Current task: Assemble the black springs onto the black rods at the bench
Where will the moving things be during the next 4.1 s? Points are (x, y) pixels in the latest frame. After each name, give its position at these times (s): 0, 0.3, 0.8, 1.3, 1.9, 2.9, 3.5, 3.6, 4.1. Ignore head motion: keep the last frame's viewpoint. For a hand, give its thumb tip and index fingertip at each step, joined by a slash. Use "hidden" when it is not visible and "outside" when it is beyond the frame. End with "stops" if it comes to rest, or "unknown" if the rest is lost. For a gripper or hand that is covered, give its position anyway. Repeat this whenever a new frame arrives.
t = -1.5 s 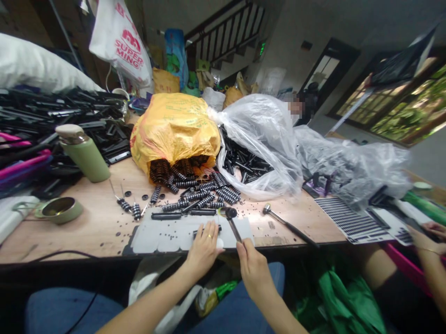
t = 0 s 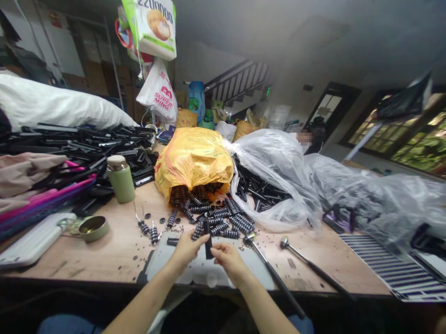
mallet with black and yellow head: (272, 271) (272, 271) (272, 271) (272, 271) (275, 271) (232, 281) (276, 278) stops
black rod: (208, 239) (212, 252) (216, 267) (217, 267) (221, 262) (211, 260) hidden hidden hidden
black ribbed spring: (197, 231) (203, 241) (203, 261) (211, 269) (219, 261) hidden hidden hidden hidden
black rod: (177, 242) (177, 242) (177, 242) (177, 242) (177, 242) (177, 242) (191, 242) (219, 252) (229, 258)
left hand: (206, 232)/(201, 236) (214, 245)/(209, 241) (208, 239)/(213, 247) (217, 245)/(220, 251) (215, 265)/(224, 257) (226, 272)/(229, 253) (194, 245)/(197, 244) (208, 259)/(213, 255) (189, 230)/(186, 218)
right hand: (211, 249)/(210, 245) (210, 278)/(212, 231) (207, 306)/(220, 238) (209, 296)/(219, 241) (269, 266)/(271, 270) (233, 278)/(232, 292) (244, 257)/(239, 252) (232, 257)/(218, 254) (221, 266)/(226, 248)

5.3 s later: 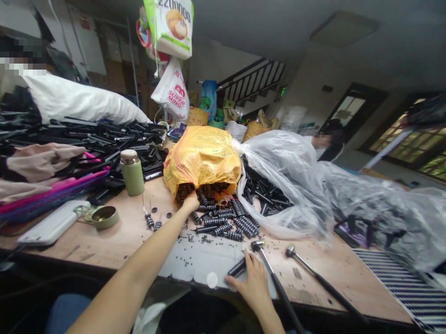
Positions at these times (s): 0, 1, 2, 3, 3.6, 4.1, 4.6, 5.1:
mallet with black and yellow head: (277, 283) (277, 283) (277, 283) (273, 280) (244, 273) (270, 284) (248, 287) (271, 278)
black rod: (238, 268) (243, 271) (227, 268) (229, 262) (229, 260) (231, 263) (217, 264) (224, 288)
black ribbed spring: hidden (203, 255) (221, 270) (228, 260) (228, 256) (230, 260) (217, 263) (225, 284)
right hand: (232, 276)/(246, 253) (234, 288)/(250, 252) (217, 301)/(233, 242) (271, 276)/(269, 289) (236, 273)/(235, 268) (265, 283)/(261, 297) (244, 286)/(239, 296) (266, 274)/(268, 286)

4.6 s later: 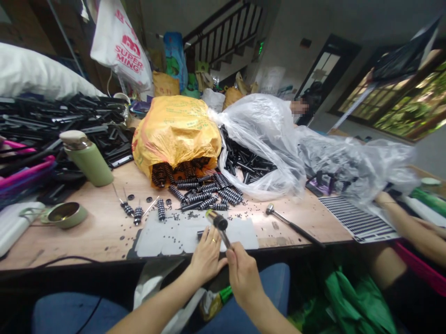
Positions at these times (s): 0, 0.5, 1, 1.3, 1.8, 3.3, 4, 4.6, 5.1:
mallet with black and yellow head: (231, 250) (252, 236) (255, 236) (258, 236) (262, 236) stops
black rod: (204, 235) (212, 253) hidden hidden hidden hidden hidden hidden hidden
black ribbed spring: (203, 234) (213, 250) hidden hidden hidden hidden hidden hidden hidden
black ribbed spring: hidden hidden hidden hidden (212, 219) (199, 216) (197, 219) (196, 222) (199, 233)
black rod: hidden hidden hidden hidden hidden hidden hidden (207, 222) (207, 236)
left hand: (225, 253)/(224, 231) (211, 234)/(212, 231) (211, 196)/(211, 192) (204, 195)/(204, 189) (214, 214)/(208, 198) (202, 216)/(201, 202) unknown
right hand: (228, 249)/(225, 257) (249, 233)/(251, 242) (235, 204)/(232, 202) (222, 200)/(220, 198) (213, 222)/(210, 219) (241, 176)/(245, 175) (237, 178)/(236, 176) (205, 241)/(208, 201) (201, 269)/(212, 212)

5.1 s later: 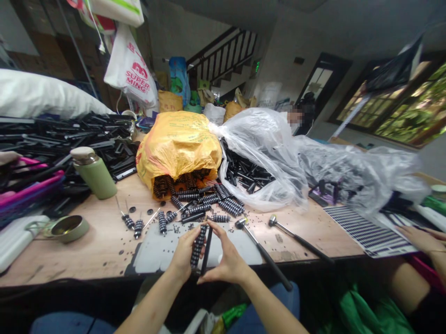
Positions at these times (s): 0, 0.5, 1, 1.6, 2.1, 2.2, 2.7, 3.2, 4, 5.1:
mallet with black and yellow head: (265, 253) (265, 253) (265, 253) (258, 255) (232, 262) (222, 265) (268, 240) (270, 252) stops
black ribbed spring: (199, 247) (205, 251) (211, 249) (217, 241) (206, 246) hidden hidden hidden hidden hidden
black rod: (206, 250) (209, 249) (213, 249) (217, 243) (206, 248) hidden hidden hidden hidden hidden
black rod: hidden hidden hidden hidden hidden hidden hidden hidden (204, 234) (195, 214)
left hand: (203, 228)/(206, 225) (211, 232)/(214, 230) (217, 239)/(219, 234) (208, 247)/(220, 239) (229, 266)/(225, 239) (225, 262)/(225, 240) (195, 222)/(198, 222) (191, 213)/(192, 214) (204, 230)/(207, 228) unknown
right hand: (200, 287)/(211, 224) (203, 274)/(212, 226) (207, 269)/(217, 229) (254, 251)/(252, 260) (229, 255)/(225, 265) (218, 260)/(218, 267) (264, 236)/(266, 243) (237, 222)/(235, 219) (200, 245)/(200, 234) (200, 225)/(197, 221)

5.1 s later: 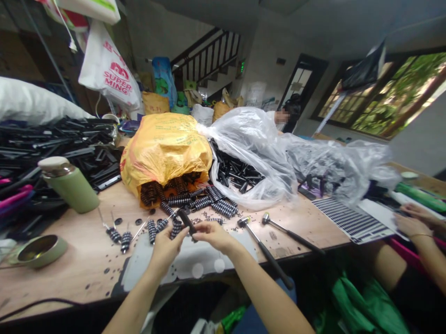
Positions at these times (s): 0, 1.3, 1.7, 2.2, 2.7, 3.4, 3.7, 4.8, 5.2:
mallet with black and yellow head: (265, 250) (265, 250) (265, 250) (265, 250) (263, 252) (251, 260) (237, 272) (225, 259) (254, 249)
black rod: (187, 222) (199, 256) (200, 254) (200, 255) (210, 253) (206, 250) (206, 249) (206, 248) hidden
black ribbed spring: hidden (195, 259) (196, 255) (197, 255) (209, 252) (205, 248) (205, 247) (205, 246) hidden
right hand: (193, 233)/(190, 229) (196, 286)/(201, 229) (193, 284)/(202, 227) (195, 279)/(202, 229) (253, 244)/(257, 243) (250, 259)/(248, 272) (237, 264)/(236, 280) (227, 256)/(227, 269) (249, 240)/(253, 246)

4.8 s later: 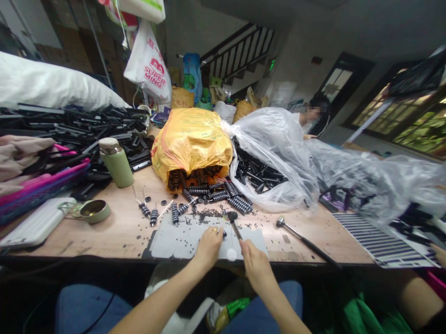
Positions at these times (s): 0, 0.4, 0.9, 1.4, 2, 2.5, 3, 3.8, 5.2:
mallet with black and yellow head: (243, 245) (268, 244) (271, 249) stops
black ribbed spring: hidden hidden hidden (198, 220) (205, 226) (208, 228) (210, 229) (200, 229) (186, 223)
left hand: (220, 245)/(223, 236) (217, 200)/(217, 201) (211, 206)/(211, 202) (198, 229)/(196, 227) (199, 236)/(199, 235) (200, 237)/(201, 238) (203, 238)/(204, 238) (203, 230)/(203, 218) (192, 223)/(192, 214)
right hand: (242, 244)/(240, 256) (262, 236)/(266, 242) (243, 223)/(243, 226) (210, 201)/(208, 201) (217, 219)/(210, 214) (220, 222)/(213, 216) (223, 223)/(216, 218) (212, 213)/(210, 210) (196, 207)/(195, 211)

